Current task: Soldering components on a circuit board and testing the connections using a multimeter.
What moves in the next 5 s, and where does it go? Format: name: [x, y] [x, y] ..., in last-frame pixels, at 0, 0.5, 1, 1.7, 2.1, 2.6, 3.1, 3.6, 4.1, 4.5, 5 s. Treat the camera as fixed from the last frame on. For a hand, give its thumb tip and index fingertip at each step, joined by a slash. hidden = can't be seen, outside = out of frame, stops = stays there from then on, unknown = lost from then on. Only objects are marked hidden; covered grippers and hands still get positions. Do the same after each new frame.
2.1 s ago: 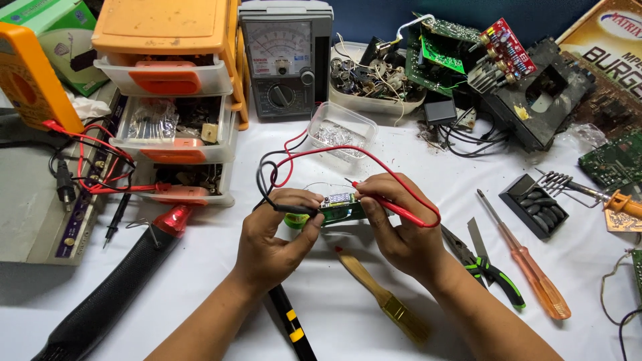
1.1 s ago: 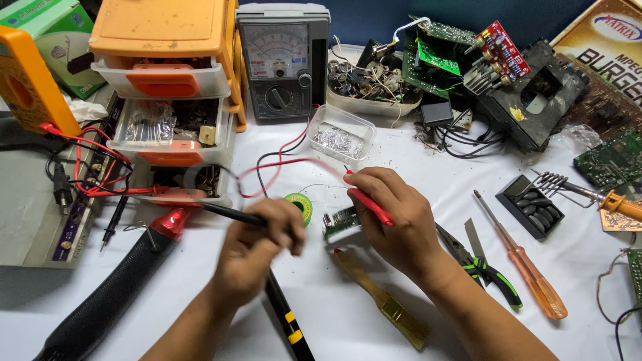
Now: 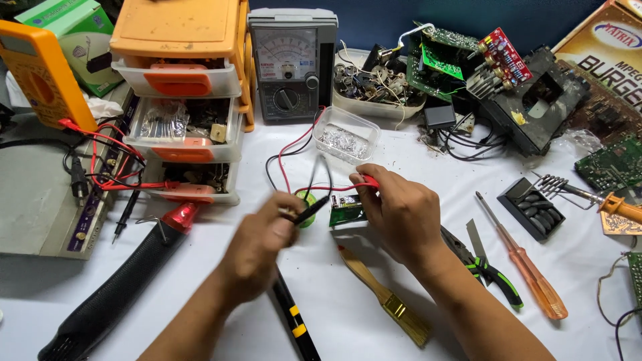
red multimeter probe: [369, 182] [371, 179] [365, 181] [364, 188] [363, 187] [363, 188] [363, 189] [366, 185] [370, 185] [371, 185] [398, 200]
black multimeter probe: [309, 212] [212, 195] [275, 209] [305, 178] [314, 162] [293, 162] [257, 167] [298, 276] [327, 261] [323, 258] [324, 256]
left hand: [283, 223]/[304, 216] [181, 191]/[184, 197] [294, 212]/[293, 204] [316, 200]/[322, 187] [308, 189]/[320, 175] [311, 191]/[283, 170] [257, 169]/[272, 158] [313, 263]/[333, 252] [336, 243]/[348, 249] [332, 233]/[346, 241] [333, 233]/[346, 238]
right hand: [358, 184]/[362, 172] [358, 178]/[364, 171] [353, 181]/[360, 178] [352, 185]/[354, 178] [350, 185]/[356, 179] [351, 185]/[354, 178] [352, 186]/[355, 179] [355, 181]/[358, 178] [355, 182]/[359, 171] [358, 181]/[363, 173] [378, 184]/[374, 177]

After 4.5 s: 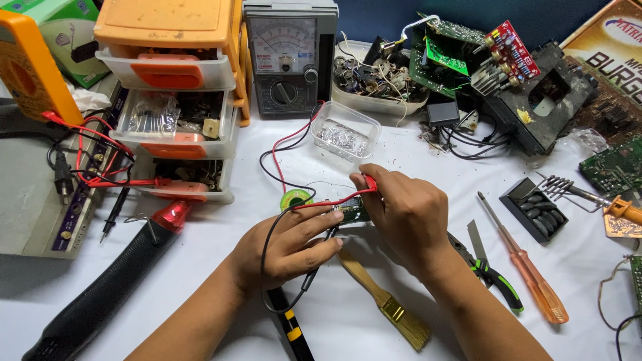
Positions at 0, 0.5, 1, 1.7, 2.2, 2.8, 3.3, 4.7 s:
red multimeter probe: [370, 183] [399, 201] [397, 245] [390, 247] stops
small green circuit board with digit display: [351, 211] [358, 207] [363, 206] [366, 203] [363, 204] stops
right hand: [357, 180]/[362, 171] [378, 183]/[374, 176] [379, 246]/[373, 234] [373, 242]/[371, 233] [379, 244]/[367, 231] [379, 242]/[366, 230] [373, 243]/[365, 231] [372, 246]/[368, 232]

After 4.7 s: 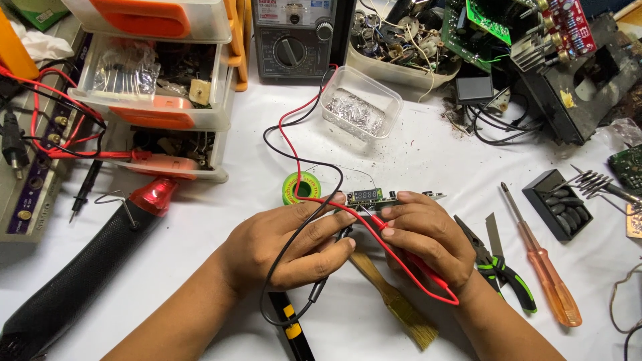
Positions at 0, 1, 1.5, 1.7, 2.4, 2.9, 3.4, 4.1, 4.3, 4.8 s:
red multimeter probe: [407, 253] [409, 252] [410, 252] [411, 251] [411, 251] [413, 250] [413, 251] [420, 263] [423, 260] [420, 283]
black multimeter probe: [327, 266] [327, 265] [328, 266] [328, 265] [326, 265] [327, 265] [327, 265] [329, 267] [327, 267] [326, 291]
small green circuit board with digit display: [380, 200] [380, 199] [380, 199] [380, 199] [380, 199] [380, 199] [380, 198] [390, 206] [387, 206] [390, 222]
left hand: [339, 241]/[345, 244] [341, 240]/[343, 242] [340, 241]/[343, 244] [339, 241]/[345, 244] [339, 240]/[344, 243] [340, 241]/[343, 244] [339, 240]/[344, 243] [342, 248]/[347, 245] [339, 252]/[344, 247] [341, 273]/[341, 273]
right hand: [391, 250]/[386, 233] [391, 249]/[387, 232] [395, 250]/[389, 231] [394, 250]/[390, 231] [397, 253]/[391, 231] [399, 256]/[393, 231] [399, 255]/[392, 232] [404, 269]/[393, 242] [402, 257]/[395, 242] [392, 274]/[392, 262]

